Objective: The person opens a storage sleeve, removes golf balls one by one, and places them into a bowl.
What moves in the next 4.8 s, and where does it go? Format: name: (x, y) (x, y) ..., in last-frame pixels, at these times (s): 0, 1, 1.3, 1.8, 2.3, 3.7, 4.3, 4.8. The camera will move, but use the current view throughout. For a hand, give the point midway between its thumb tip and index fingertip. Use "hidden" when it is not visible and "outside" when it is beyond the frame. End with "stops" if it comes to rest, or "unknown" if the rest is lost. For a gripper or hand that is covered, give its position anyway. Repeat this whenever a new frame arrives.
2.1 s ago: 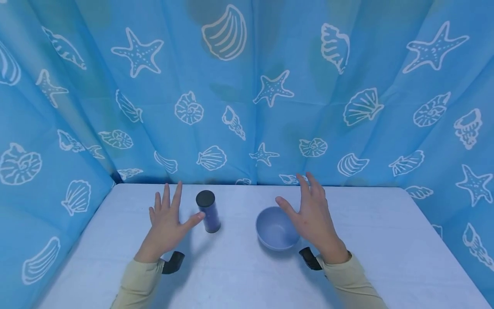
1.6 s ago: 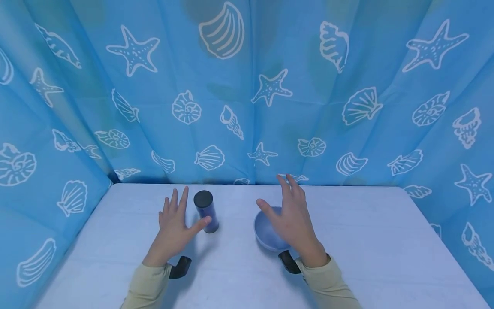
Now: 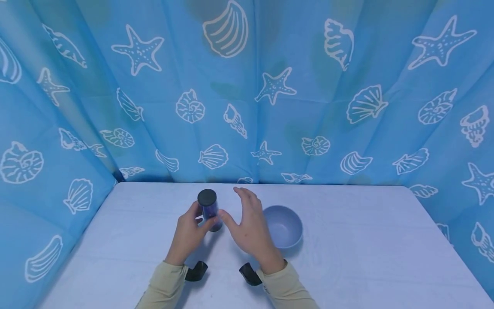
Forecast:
black round tube cap: (207, 197) (217, 199) (219, 200) (226, 205) (227, 209) (227, 211) (225, 210) (228, 206)
right hand: (232, 197) (229, 197) (230, 196) (229, 198) (227, 203) (226, 207) (225, 206) (229, 200)

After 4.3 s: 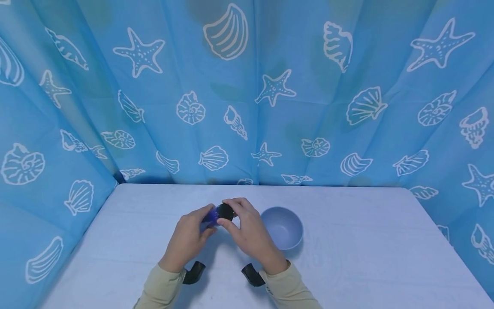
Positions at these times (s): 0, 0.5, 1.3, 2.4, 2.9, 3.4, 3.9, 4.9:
black round tube cap: (225, 211) (229, 207) (233, 207) (229, 224) (231, 227) stops
right hand: (226, 207) (229, 201) (233, 201) (232, 219) (234, 222) (235, 224) (231, 222) (234, 201)

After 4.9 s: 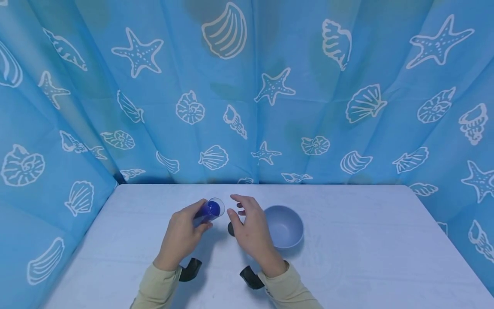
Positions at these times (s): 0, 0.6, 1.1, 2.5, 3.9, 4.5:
clear plastic storage tube: (207, 213) (208, 212) (205, 212) (196, 212) stops
right hand: (234, 201) (233, 198) (227, 202) (225, 208) stops

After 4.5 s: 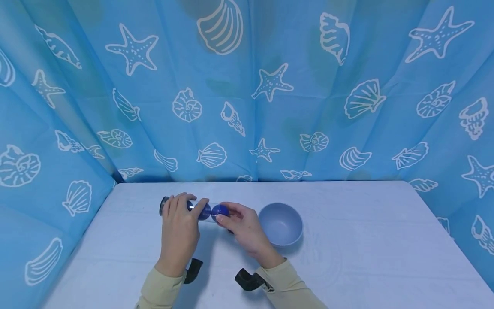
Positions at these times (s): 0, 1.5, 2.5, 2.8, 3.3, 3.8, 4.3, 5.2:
clear plastic storage tube: (192, 209) (198, 211) (202, 211) stops
blue golf ball: (220, 213) (235, 206) (254, 205) (260, 206) (266, 210) (270, 212) (273, 215) (273, 223)
right hand: (224, 207) (238, 199) (257, 201) (262, 203) (268, 205) (271, 207) (274, 212) (273, 220)

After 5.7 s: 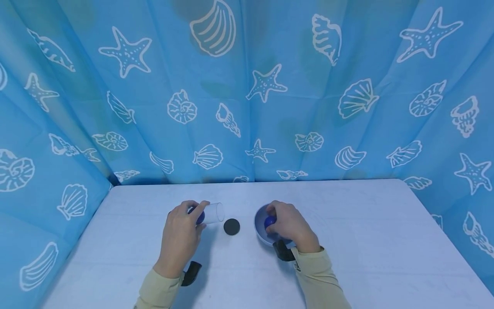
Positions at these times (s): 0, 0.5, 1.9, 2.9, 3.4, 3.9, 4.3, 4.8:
blue golf ball: (197, 215) (196, 215) (194, 213) (194, 212) (195, 212) (194, 211) (194, 210) (207, 213)
right hand: (269, 218) (267, 213) (248, 198) (232, 201) (227, 203) (225, 205) stops

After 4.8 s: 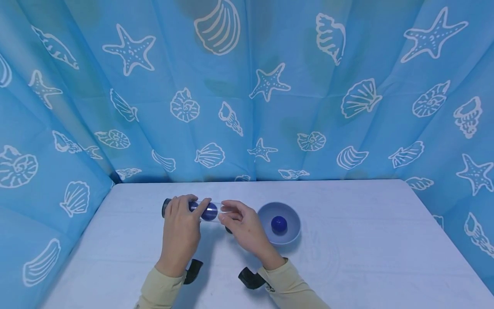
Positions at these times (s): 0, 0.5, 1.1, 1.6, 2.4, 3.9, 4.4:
blue golf ball: (209, 211) (222, 213) (222, 212) (225, 211) (226, 210) (247, 204) (254, 207)
blue golf ball: (193, 208) (205, 211) (205, 211) (206, 211) (205, 211) hidden hidden
right hand: (225, 206) (226, 206) (227, 205) (228, 204) (231, 202) (251, 198) (257, 202)

